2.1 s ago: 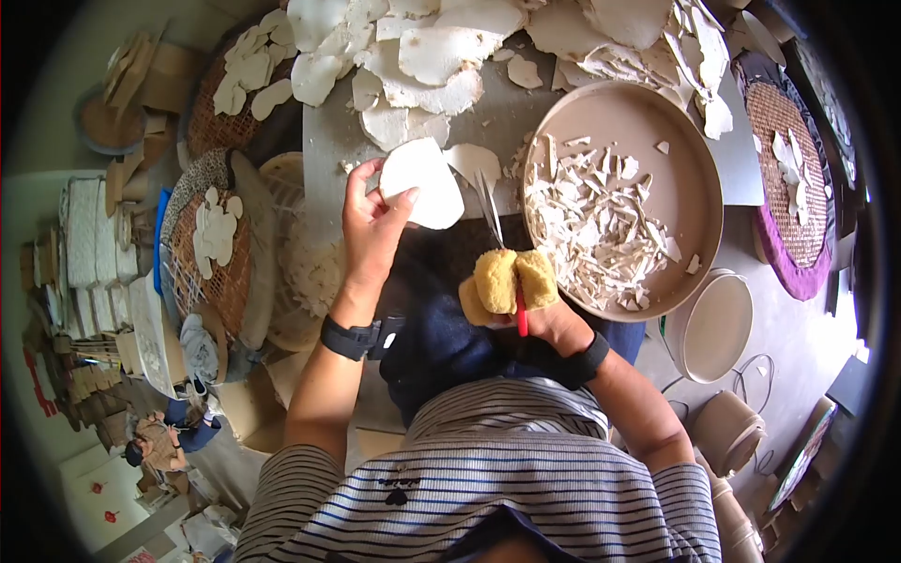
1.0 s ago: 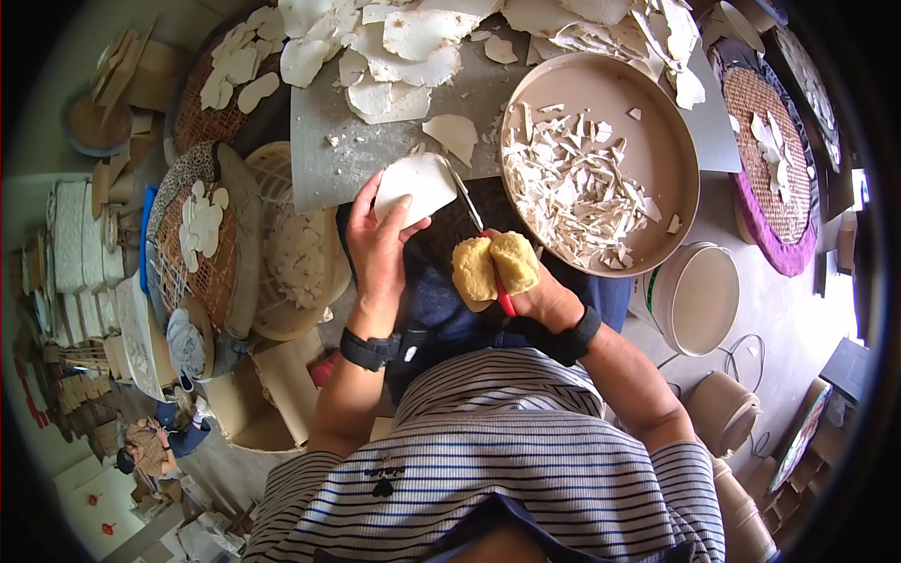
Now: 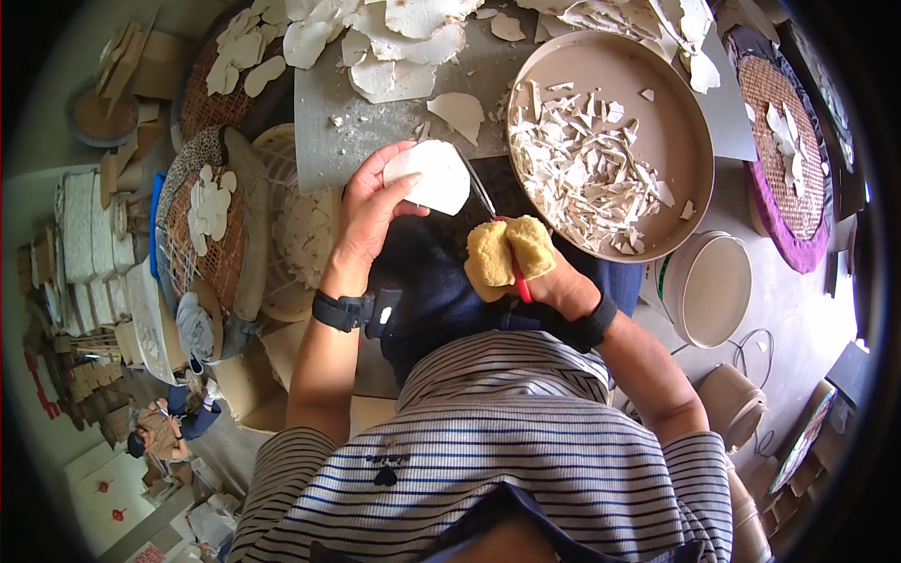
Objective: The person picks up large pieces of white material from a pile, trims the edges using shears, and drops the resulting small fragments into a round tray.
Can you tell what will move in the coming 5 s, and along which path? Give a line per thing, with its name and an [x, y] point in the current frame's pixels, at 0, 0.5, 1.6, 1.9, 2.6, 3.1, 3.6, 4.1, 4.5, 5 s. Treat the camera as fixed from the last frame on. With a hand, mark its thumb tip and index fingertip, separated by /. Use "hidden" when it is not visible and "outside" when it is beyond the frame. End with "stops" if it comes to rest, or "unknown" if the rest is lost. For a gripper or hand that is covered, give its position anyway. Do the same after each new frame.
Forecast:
shears with yellow padded red handles: [498, 224] [494, 234] [511, 251] [513, 322] [506, 277] [491, 222] [486, 234] stops
smooth rounded white slice: [428, 176] [418, 171] [401, 217] hidden hidden hidden hidden hidden hidden hidden
small pointed white slice: [458, 114] [458, 114] [458, 114] [446, 112] [406, 107] [439, 172] [430, 177] [425, 180] [434, 181] [431, 175]
left hand: [417, 177]/[414, 146] [411, 168]/[390, 148] [403, 202]/[424, 168] [679, 100]/[700, 48] [401, 113]/[407, 101] [425, 189]/[418, 165] [421, 178]/[420, 156] [418, 181]/[415, 159] [427, 186]/[411, 147] [430, 175]/[414, 144]
right hand: [484, 269]/[475, 241] [477, 279]/[467, 241] [498, 284]/[486, 254] [499, 318]/[489, 313] [501, 269]/[482, 270] [478, 265]/[480, 248] [476, 272]/[478, 258] [476, 273]/[474, 259] [478, 265]/[472, 250] [476, 262]/[467, 245]

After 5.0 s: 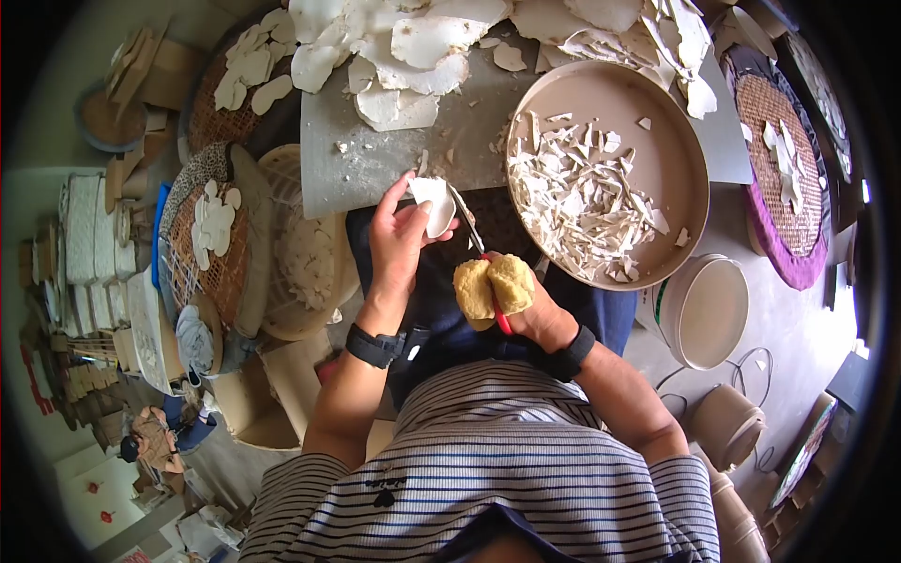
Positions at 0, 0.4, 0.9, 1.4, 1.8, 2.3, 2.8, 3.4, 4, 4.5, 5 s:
shears with yellow padded red handles: [486, 259] [487, 257] [493, 253] [490, 245] [486, 263] [481, 280] [479, 285] [466, 301] [494, 284] stops
small pointed white slice: [432, 204] [434, 202] [445, 200] [445, 189] [264, 194] hidden hidden hidden hidden hidden hidden
large white slice with brown spot: [436, 38] [436, 38] [436, 38] [436, 38] [436, 38] [437, 34] [393, 99] [242, 334] hidden hidden hidden
long oval white slice: [417, 75] [417, 75] [417, 75] [417, 75] [417, 75] [417, 75] [417, 75] [417, 75] [417, 60] [322, 77] [362, 135]
left hand: [430, 206]/[416, 174] [430, 202]/[415, 174] [440, 201]/[435, 174] [438, 187]/[438, 177] [254, 179]/[247, 164] [418, 54]/[384, 36] [349, 127]/[361, 112] [258, 349]/[248, 342] [442, 97]/[406, 46] [283, 97]/[293, 91] [317, 163]/[313, 147]
right hand: [474, 290]/[465, 274] [471, 298]/[469, 272] [477, 288]/[470, 265] [486, 272]/[468, 265] [478, 306]/[471, 279] [476, 313]/[477, 293] [477, 318]/[475, 299] [472, 340]/[463, 312] [485, 295]/[484, 292] [484, 303]/[488, 297] [482, 299]/[489, 298]

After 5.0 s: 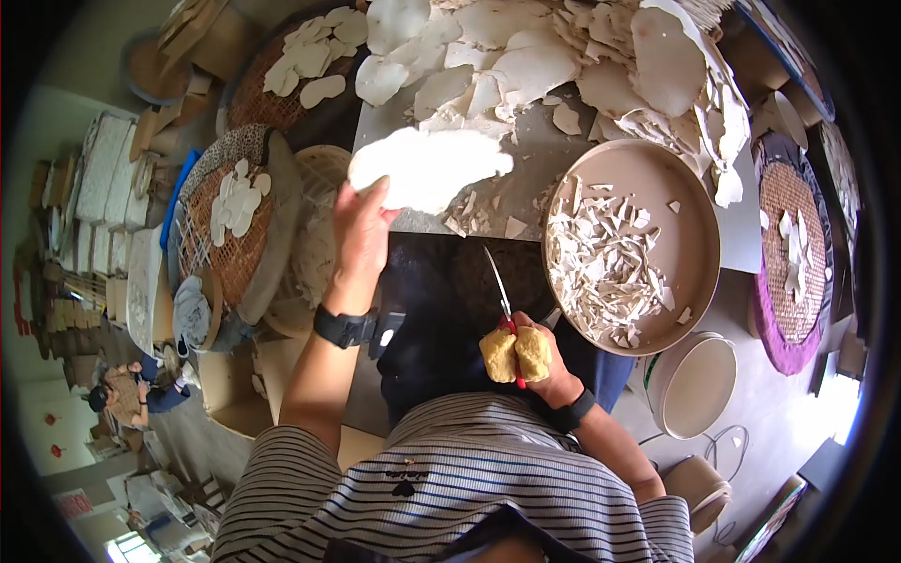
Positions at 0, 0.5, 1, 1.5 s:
shears with yellow padded red handles: [511, 324] [493, 335] [501, 330] [519, 297]
long oval white slice: [427, 167] [223, 384] hidden hidden
rough-edged oval white slice: [442, 91] [442, 91] [451, 80] [446, 170]
left hand: [379, 183]/[376, 166] [222, 336]/[226, 322] [454, 103]/[438, 89] [437, 178]/[440, 157]
right hand: [498, 341]/[505, 341] [484, 364]/[488, 347] [496, 350]/[495, 335] [512, 318]/[504, 305]

